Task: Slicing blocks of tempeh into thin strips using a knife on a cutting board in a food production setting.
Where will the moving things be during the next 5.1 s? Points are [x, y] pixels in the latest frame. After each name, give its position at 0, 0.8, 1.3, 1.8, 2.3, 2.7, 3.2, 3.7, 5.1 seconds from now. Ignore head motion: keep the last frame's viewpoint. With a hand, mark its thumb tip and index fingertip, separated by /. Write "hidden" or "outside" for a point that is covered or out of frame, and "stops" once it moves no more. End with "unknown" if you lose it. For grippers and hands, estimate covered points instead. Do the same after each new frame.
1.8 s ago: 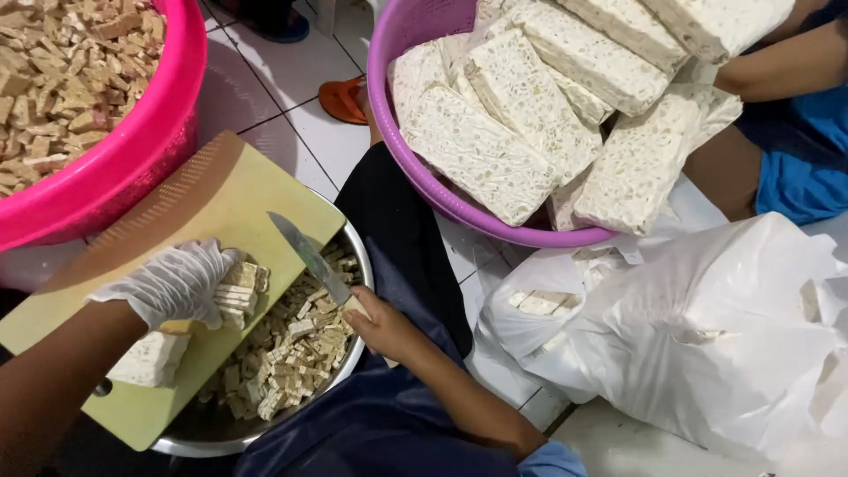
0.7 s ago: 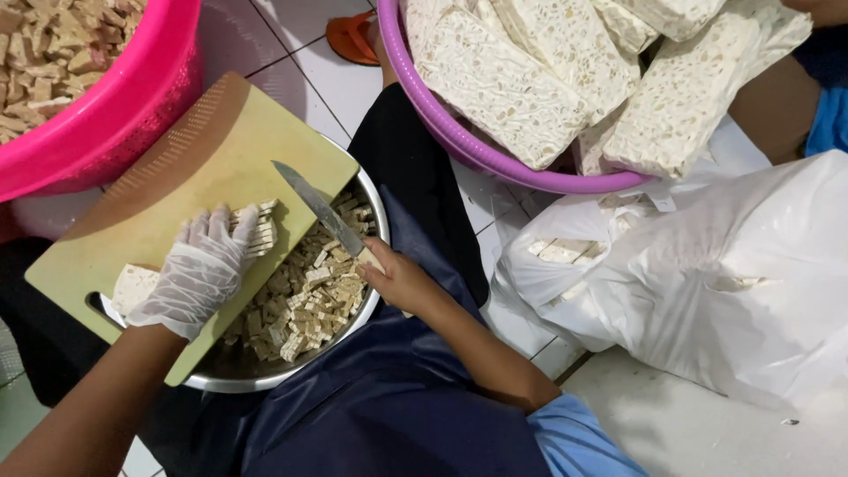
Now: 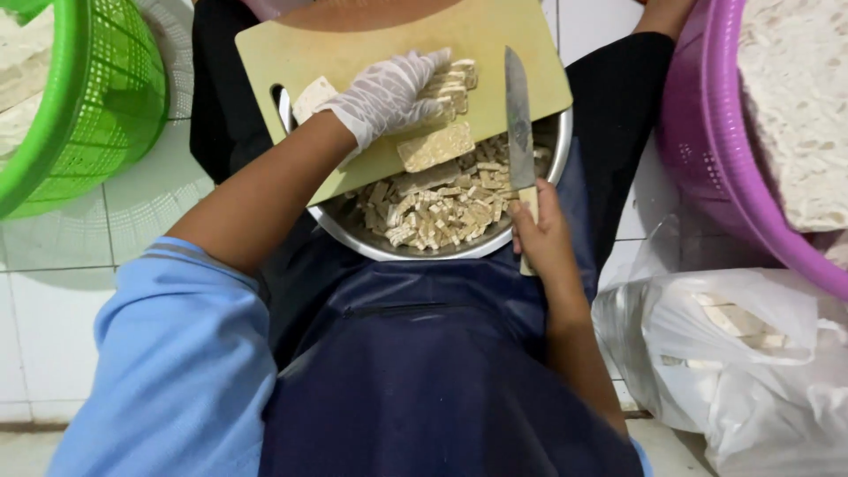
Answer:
kitchen knife with cream handle: [521, 159] [536, 157] [528, 157] [524, 162] [519, 156] [472, 132] [474, 128] [475, 123] [479, 114]
stack of tempeh slices: [440, 106] [429, 98] [427, 100] [434, 101] [433, 110] [435, 111] [437, 110] [433, 114] [431, 78]
left hand: [437, 107]/[451, 59] [433, 194]/[434, 187] [423, 134]/[431, 120] [422, 153]/[440, 55] [418, 149]/[446, 79] [440, 154]/[434, 50] [448, 157]/[427, 52] [413, 93]/[368, 63] [449, 125]/[428, 30]
right hand: [515, 204]/[522, 183] [527, 202]/[532, 181] [519, 201]/[524, 181] [515, 204]/[521, 183] [515, 196]/[518, 177] [477, 177]/[483, 148] [477, 174]/[484, 147] [480, 165]/[481, 141] [484, 163]/[491, 129]

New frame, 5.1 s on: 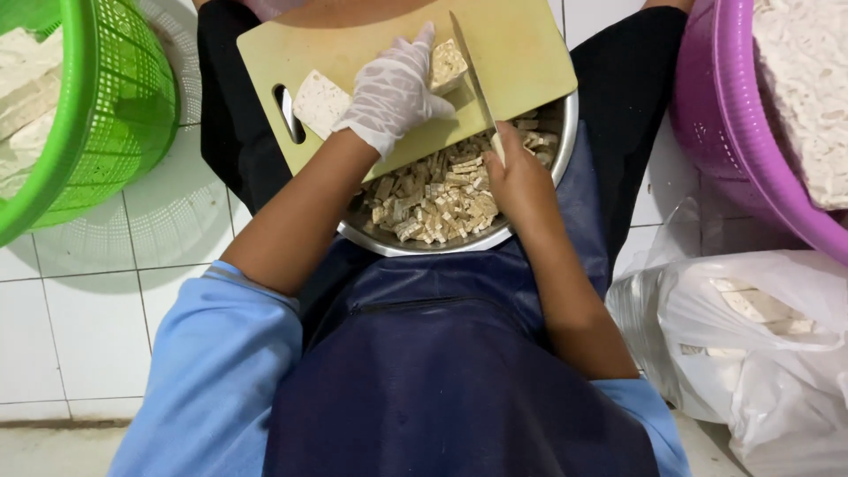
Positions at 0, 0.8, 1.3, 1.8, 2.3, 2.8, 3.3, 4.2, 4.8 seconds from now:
kitchen knife with cream handle: [484, 106] [483, 121] [487, 120] [475, 113] [483, 105] [491, 98] [461, 95] [459, 94] [456, 106]
stack of tempeh slices: [435, 72] [435, 68] [425, 73] [421, 77] [430, 66] [430, 75] [439, 75] [451, 74] [457, 74]
left hand: [454, 119]/[429, 23] [428, 112]/[430, 14] [446, 119]/outside [408, 36]/[357, 18] [456, 101]/[413, 27] [428, 115]/[418, 65] [421, 96]/[417, 75] [403, 93]/[406, 86] [407, 99]/[412, 79]
right hand: [490, 155]/[497, 120] [491, 164]/[496, 132] [493, 165]/[498, 134] [481, 156]/[486, 128] [489, 152]/[492, 121] [493, 146]/[504, 121] [464, 132]/[475, 116] [468, 145]/[475, 121] [462, 141]/[467, 128]

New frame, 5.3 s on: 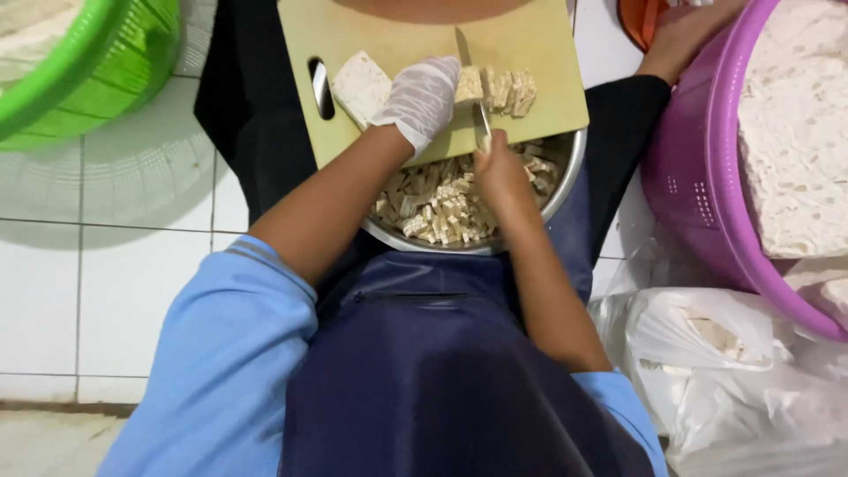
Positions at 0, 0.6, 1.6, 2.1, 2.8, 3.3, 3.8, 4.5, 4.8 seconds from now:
kitchen knife with cream handle: [480, 117] [475, 116] [467, 102] [464, 109] [450, 109] [449, 113] [436, 110] [574, 153] [558, 132]
stack of tempeh slices: [485, 89] [487, 86] [470, 87] [469, 88] [470, 88] [474, 92] [477, 89] [496, 101] [511, 104]
left hand: [432, 94]/[439, 85] [436, 97]/[445, 84] [433, 74]/[424, 83] [431, 75]/[425, 88] [431, 74]/[422, 81] [435, 74]/[422, 85] [434, 74]/[420, 81] [479, 97]/[455, 56] [517, 112]/[491, 70]
right hand: [480, 150]/[484, 143] [474, 149]/[481, 141] [471, 145]/[479, 132] [468, 152]/[472, 136] [453, 150]/[462, 137] [453, 155]/[459, 138] [438, 146]/[448, 130] [586, 201]/[589, 183] [571, 167]/[568, 139]

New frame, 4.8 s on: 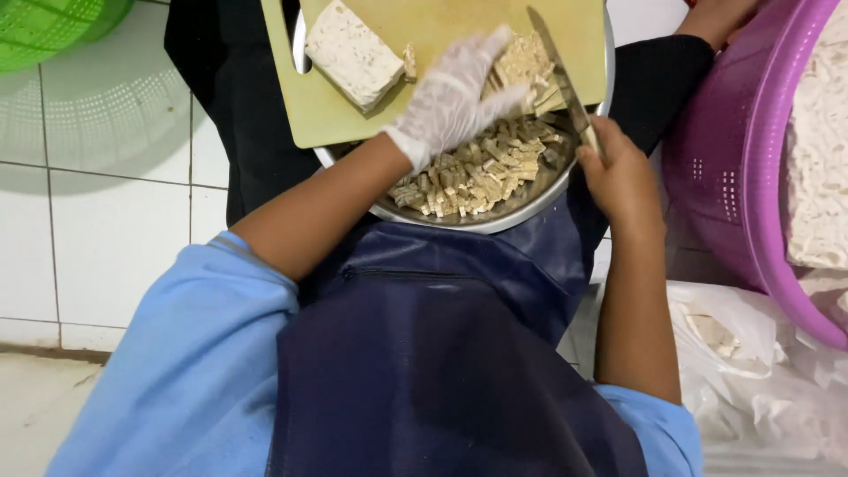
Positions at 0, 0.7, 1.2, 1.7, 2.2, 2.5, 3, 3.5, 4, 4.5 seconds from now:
kitchen knife with cream handle: [576, 109] [547, 177] [540, 169] [537, 195] [497, 175] [471, 159] [581, 125] [472, 69] [469, 70] [486, 87]
stack of tempeh slices: [527, 72] [501, 158] hidden hidden hidden hidden hidden hidden hidden hidden
white tempeh block: [354, 56] [354, 56] [371, 35] [365, 25] [384, 14] outside [424, 53] [436, 55] [439, 59] [440, 73]
left hand: [533, 85]/[508, 27] [489, 146]/[478, 79] [414, 84]/outside [418, 149]/[387, 145] [404, 49]/[360, 24] [401, 7]/[385, 5] [455, 90]/outside [449, 109]/[432, 26] [447, 114]/[435, 35] [453, 129]/[437, 44]
right hand: [586, 152]/[587, 118] [574, 215]/[570, 184] [555, 198]/[538, 175] [572, 232]/[559, 204] [517, 210]/[494, 176] [516, 196]/[498, 165] [589, 186]/[600, 151] [491, 128]/[491, 96] [474, 118]/[483, 99] [497, 139]/[507, 116]

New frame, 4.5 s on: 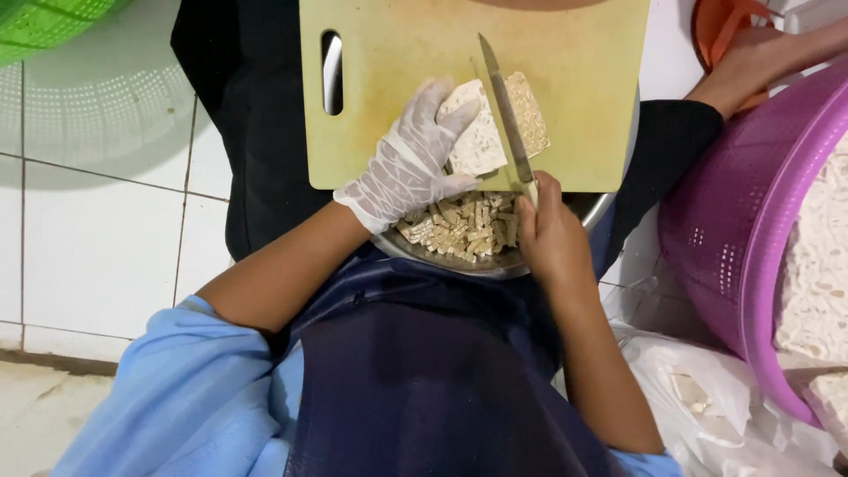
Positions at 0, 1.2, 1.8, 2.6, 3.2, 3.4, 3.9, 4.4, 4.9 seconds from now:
kitchen knife with cream handle: [518, 150] [494, 149] [503, 158] [497, 154] [494, 147] [488, 150] [483, 142] [584, 149] [612, 185]
white tempeh block: [473, 129] [465, 129] [470, 124] [470, 124] [465, 122] [466, 124] [466, 124] [395, 44] [395, 44]
stack of tempeh slices: [527, 115] [527, 115] [527, 115] [527, 115] [527, 115] [527, 115] [527, 115] [527, 115] [513, 130]
left hand: [477, 182]/[475, 101] [464, 176]/[458, 108] [471, 177]/[463, 106] [469, 176]/[458, 105] [469, 175]/[452, 104] [467, 172]/[451, 103] [470, 171]/[469, 91] [458, 150]/[544, 43] [536, 125]/[511, 107]
right hand: [523, 203]/[534, 180] [499, 205]/[508, 183] [511, 212]/[521, 186] [504, 208]/[513, 185] [498, 199]/[507, 175] [497, 205]/[509, 181] [484, 193]/[492, 167] [564, 199]/[572, 183] [587, 229]/[595, 210]

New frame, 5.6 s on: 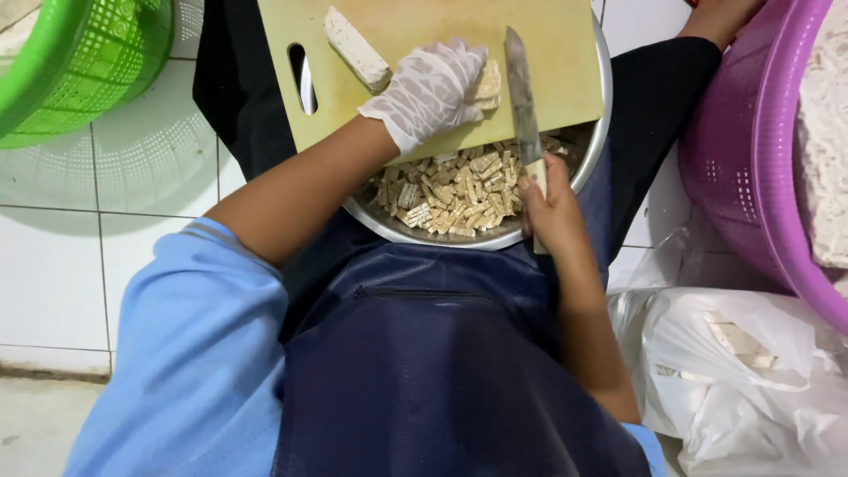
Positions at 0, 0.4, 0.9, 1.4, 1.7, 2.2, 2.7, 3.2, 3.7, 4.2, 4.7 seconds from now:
kitchen knife with cream handle: [529, 136] [515, 130] [517, 125] [511, 99] [508, 103] [495, 97] [496, 92] [486, 94] [475, 95] [475, 99] [463, 97]
stack of tempeh slices: [474, 85] [478, 80] [486, 81] [479, 84] [487, 84] [487, 84] [496, 80] [480, 88] stops
left hand: [482, 115]/[468, 75] [497, 112]/[466, 76] [508, 124]/[498, 39] [487, 115]/[459, 74] [488, 120]/[466, 74] [488, 112]/[468, 76] [474, 107]/[459, 69] [444, 90]/[444, 77] [442, 90]/[442, 71] [435, 93]/[436, 86] [435, 92]/[433, 90]
right hand: [526, 180]/[532, 155] [514, 178]/[521, 155] [516, 173]/[527, 148] [510, 142]/[524, 125] [508, 140]/[516, 127] [495, 147]/[506, 134] [494, 140]/[504, 127] [487, 144]/[497, 128] [475, 143]/[485, 131] [476, 147]/[487, 130] [467, 145]/[477, 130]

